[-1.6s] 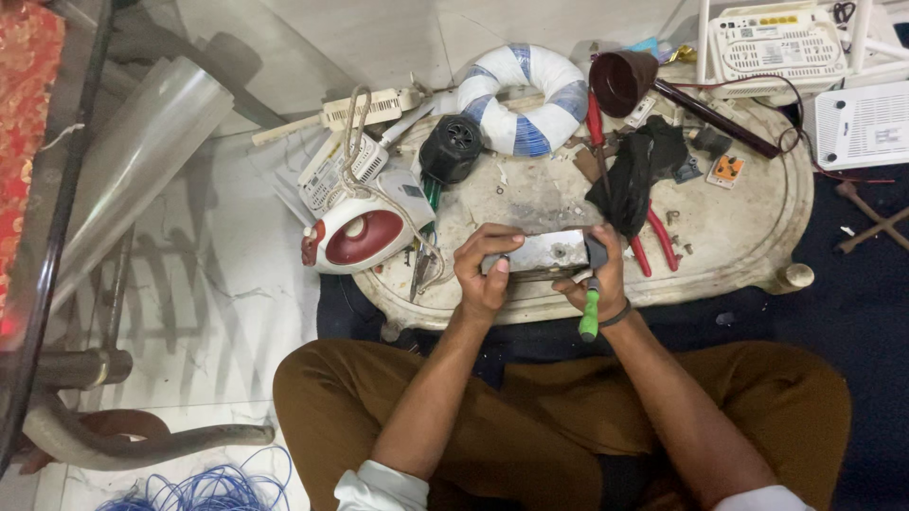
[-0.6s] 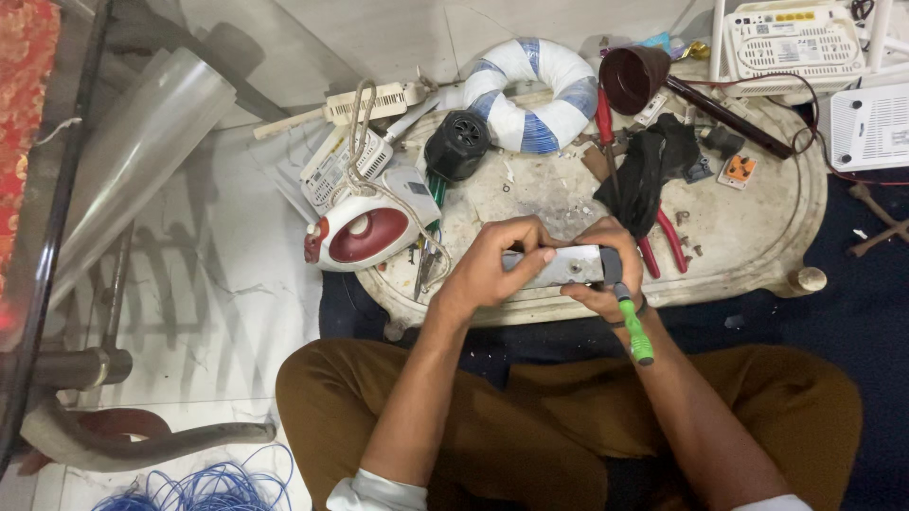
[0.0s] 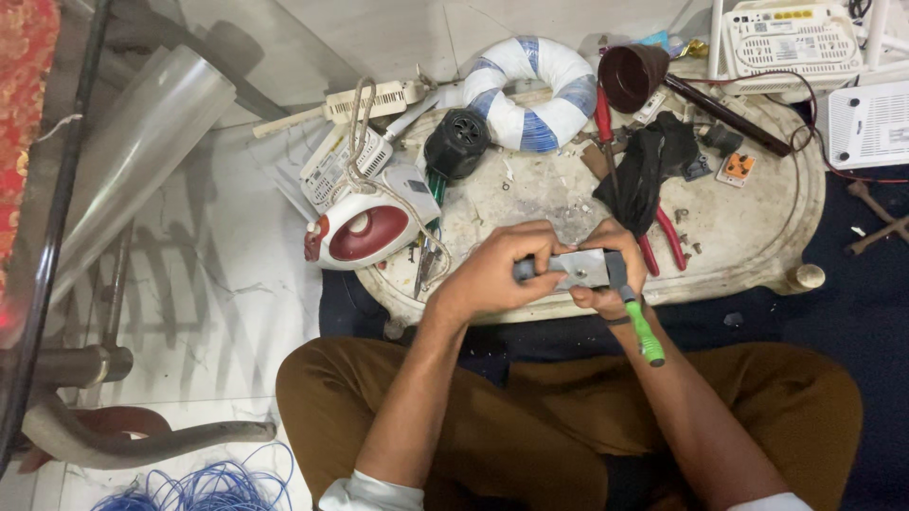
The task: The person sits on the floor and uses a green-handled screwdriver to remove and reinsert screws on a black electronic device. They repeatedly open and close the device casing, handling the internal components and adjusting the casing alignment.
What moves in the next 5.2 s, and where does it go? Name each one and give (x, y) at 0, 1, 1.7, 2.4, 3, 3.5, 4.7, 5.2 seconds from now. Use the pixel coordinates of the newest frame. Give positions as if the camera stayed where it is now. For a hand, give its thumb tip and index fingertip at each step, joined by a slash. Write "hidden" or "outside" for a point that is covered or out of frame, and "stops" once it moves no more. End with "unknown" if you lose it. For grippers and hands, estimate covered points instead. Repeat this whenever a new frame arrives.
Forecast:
black metal-cased electronic device: (577, 270) (546, 253) (540, 243) (540, 229) (575, 233) (586, 228) (514, 235) (540, 226)
green-handled screwdriver: (641, 325) (613, 298) (610, 298) (617, 270) (661, 244) (686, 237) (591, 293) (599, 276)
left hand: (563, 281)/(526, 269) (473, 248)/(510, 210) (493, 241)/(484, 183) (497, 212)/(489, 175) (519, 239)/(526, 191) (532, 245)/(543, 215) (501, 254)/(464, 194) (540, 244)/(529, 205)
right hand: (568, 297)/(588, 246) (553, 267)/(578, 226) (562, 273)/(583, 206) (574, 237)/(583, 192) (637, 208)/(628, 184) (654, 206)/(626, 186) (557, 259)/(571, 217) (565, 248)/(579, 206)

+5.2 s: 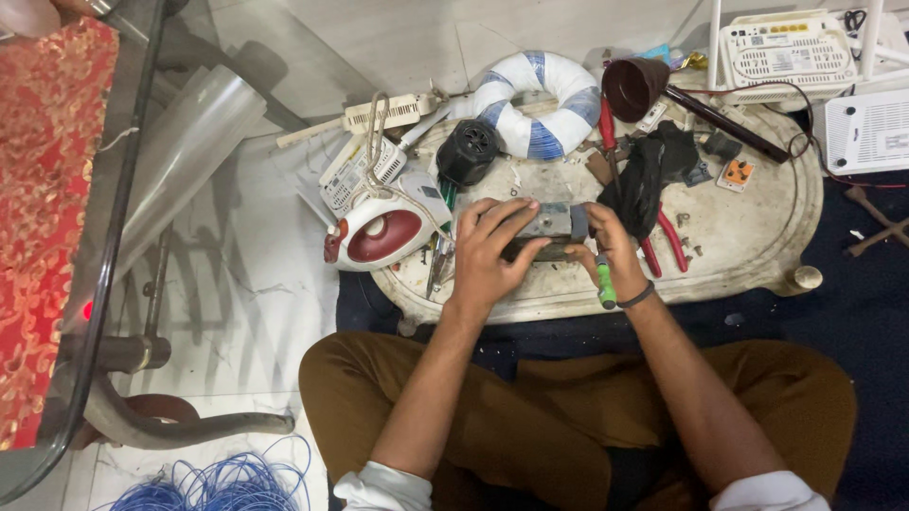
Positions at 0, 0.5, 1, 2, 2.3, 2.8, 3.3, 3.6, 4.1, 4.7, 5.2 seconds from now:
black metal-cased electronic device: (547, 229) (543, 225) (538, 213) (590, 192) (559, 209) (552, 218) (570, 207) (563, 211) (558, 212) stops
green-handled screwdriver: (605, 278) (599, 266) (585, 247) (651, 259) (613, 268) (619, 268) (629, 258) (626, 263) (626, 258) stops
left hand: (547, 243)/(536, 206) (548, 235)/(532, 203) (543, 215)/(529, 186) (505, 270)/(513, 258) (500, 256)/(508, 253) (491, 245)/(498, 241) (492, 235)/(500, 228) (499, 248)/(501, 225) (501, 226)/(494, 185) (547, 217)/(541, 178) (547, 216)/(541, 176)
right hand: (572, 251)/(585, 211) (568, 243)/(578, 201) (562, 229)/(572, 185) (626, 212)/(653, 178) (587, 225)/(611, 187) (584, 229)/(600, 189) (604, 218)/(621, 182) (594, 222)/(610, 183) (587, 223)/(604, 184) (583, 225)/(598, 185) (584, 228)/(613, 178)

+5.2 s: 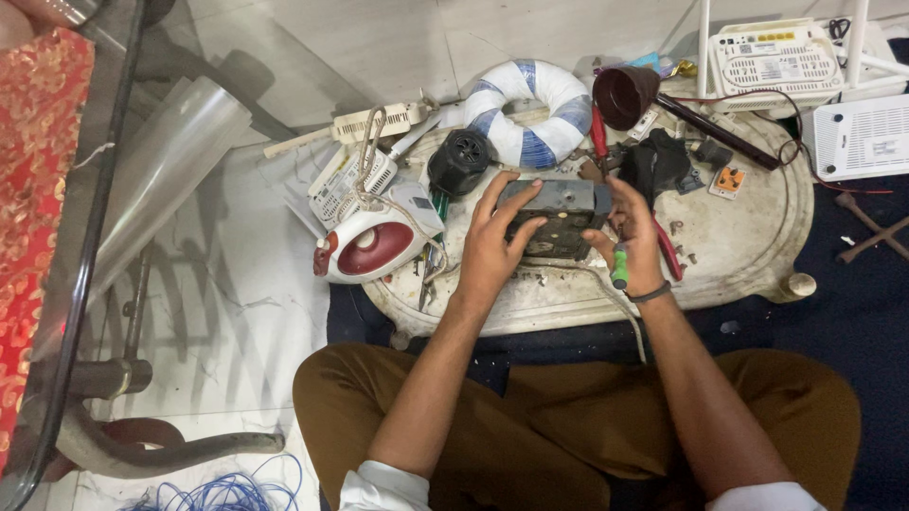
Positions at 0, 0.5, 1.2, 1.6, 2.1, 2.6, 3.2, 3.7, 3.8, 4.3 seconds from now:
black metal-cased electronic device: (554, 217) (558, 217) (557, 219) (556, 219) (554, 230) (554, 238) (556, 241) (563, 244) (564, 241) (573, 241)
green-handled screwdriver: (619, 264) (558, 303) (517, 295) (567, 291) (657, 220) (657, 239) (668, 248) (683, 230) (683, 223) (695, 197)
left hand: (545, 224)/(538, 184) (543, 223)/(538, 182) (545, 225)/(538, 186) (539, 227)/(535, 190) (555, 243)/(530, 204) (563, 253)/(527, 218) (568, 263)/(543, 228) (557, 267)/(560, 232) (541, 231)/(565, 213) (569, 224)/(606, 206)
right hand: (582, 235)/(611, 184) (534, 280)/(540, 277) (534, 285)/(526, 274) (550, 289)/(543, 280) (606, 208)/(613, 200) (613, 205)/(624, 199) (587, 239)/(587, 232) (602, 215)/(607, 208) (606, 209)/(610, 202) (631, 190)/(637, 188)

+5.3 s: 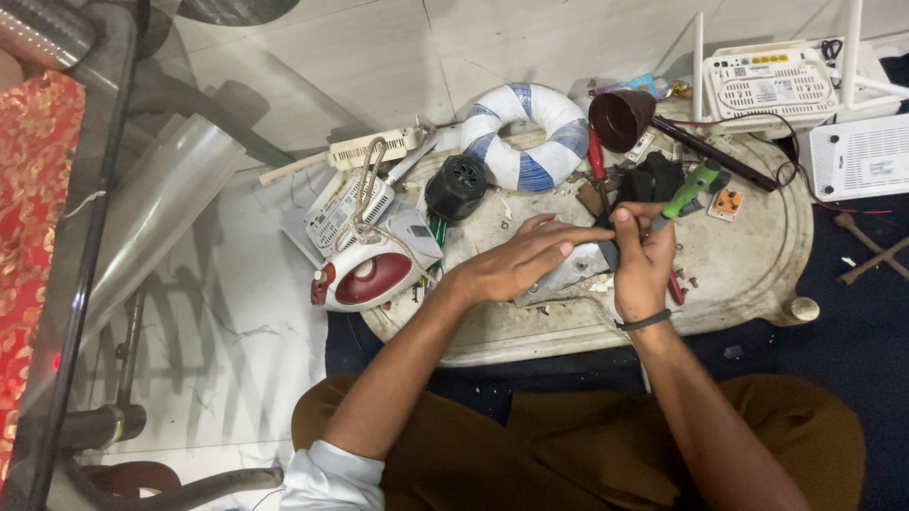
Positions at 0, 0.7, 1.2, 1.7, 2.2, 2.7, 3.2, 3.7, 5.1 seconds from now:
black metal-cased electronic device: (568, 273) (564, 277) (557, 282) (547, 287) (549, 289) (551, 290) (549, 290) (551, 291) (551, 283)
green-handled screwdriver: (680, 199) (688, 203) (679, 256) (594, 288) (560, 289) (552, 273) (545, 270) (545, 276) (612, 193)
left hand: (572, 245)/(609, 234) (579, 267)/(608, 238) (587, 260)/(611, 247) (586, 264)/(613, 249) (584, 260)/(611, 246) (584, 256)/(608, 248) (583, 255)/(607, 246) (582, 255)/(606, 248) (568, 257)/(568, 253)
right hand: (622, 214)/(627, 211) (627, 217)/(633, 214) (604, 259)/(600, 249) (608, 281)/(591, 268) (598, 288)/(588, 271) (591, 281)/(586, 264) (588, 281)/(584, 264) (583, 289)/(592, 272) (590, 248)/(595, 234)

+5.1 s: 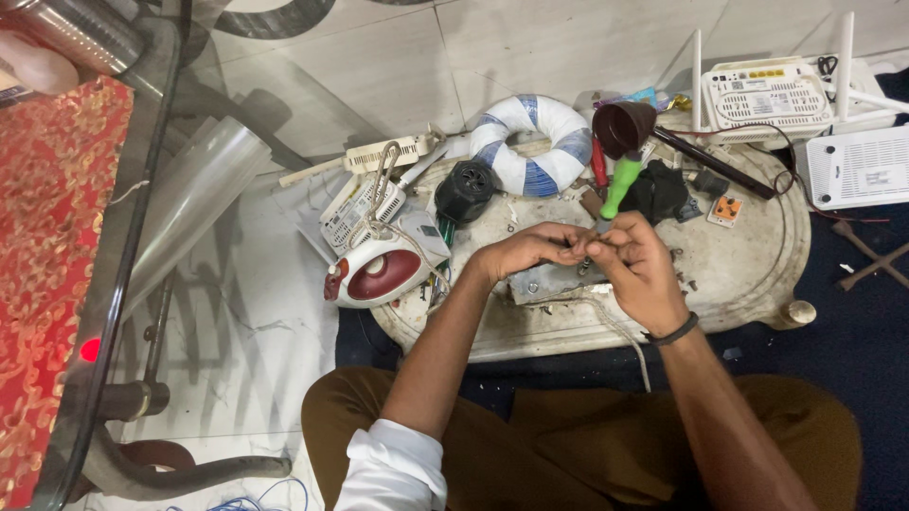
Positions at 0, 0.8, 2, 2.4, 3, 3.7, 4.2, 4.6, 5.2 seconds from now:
black metal-cased electronic device: (557, 282) (556, 281) (555, 283) (557, 282) (591, 294) stops
green-handled screwdriver: (615, 196) (605, 207) (579, 227) (585, 229) (595, 212) (586, 201) (579, 200) (589, 198) (575, 196)
left hand: (573, 258)/(574, 254) (569, 260)/(571, 255) (567, 261)/(591, 249) (568, 261)/(591, 250) (582, 242)/(586, 183) (593, 212)/(594, 190) (588, 217)/(601, 189) (589, 217)/(594, 192) (575, 210)/(594, 184)
right hand: (595, 248)/(599, 234) (588, 252)/(592, 234) (576, 259)/(580, 253) (578, 259)/(584, 254) (582, 250)/(587, 248) (574, 245)/(585, 242) (575, 245)/(588, 244) (574, 249)/(586, 247) (619, 230)/(628, 213)

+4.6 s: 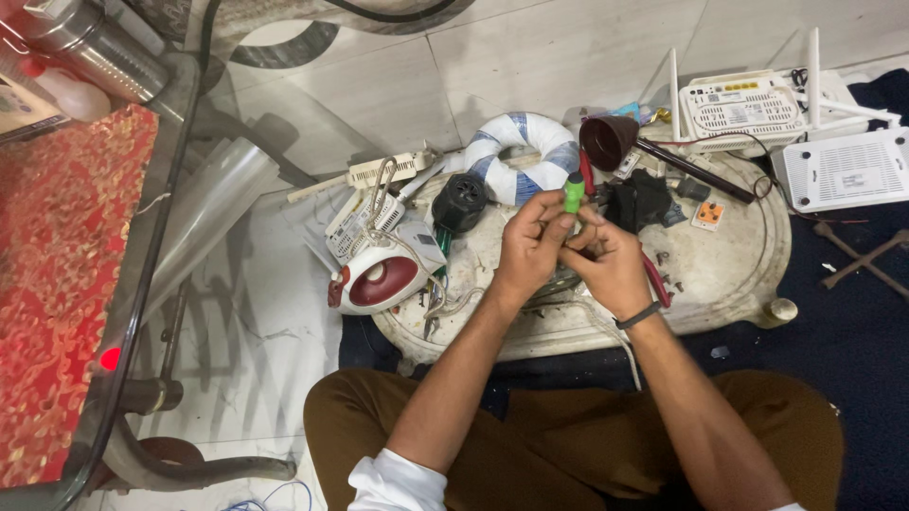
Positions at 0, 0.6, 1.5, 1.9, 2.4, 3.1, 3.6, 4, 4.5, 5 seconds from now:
green-handled screwdriver: (572, 203) (556, 200) (561, 197) (564, 200) (558, 204) (562, 196) (555, 199) (549, 204) (561, 201) (560, 200)
left hand: (571, 219)/(575, 196) (556, 212)/(575, 188) (557, 219)/(572, 196) (564, 224)/(568, 205) (568, 229)/(567, 221) (558, 220)/(575, 215) (567, 229)/(573, 213) (562, 230)/(570, 207) stops
right hand: (562, 252)/(573, 250) (597, 229)/(605, 214) (558, 207)/(539, 187) (561, 216)/(558, 188) (551, 217)/(562, 188) (559, 214)/(558, 199) (555, 221)/(546, 179) (549, 223)/(560, 204) (565, 219)/(554, 187) (546, 219)/(571, 202)

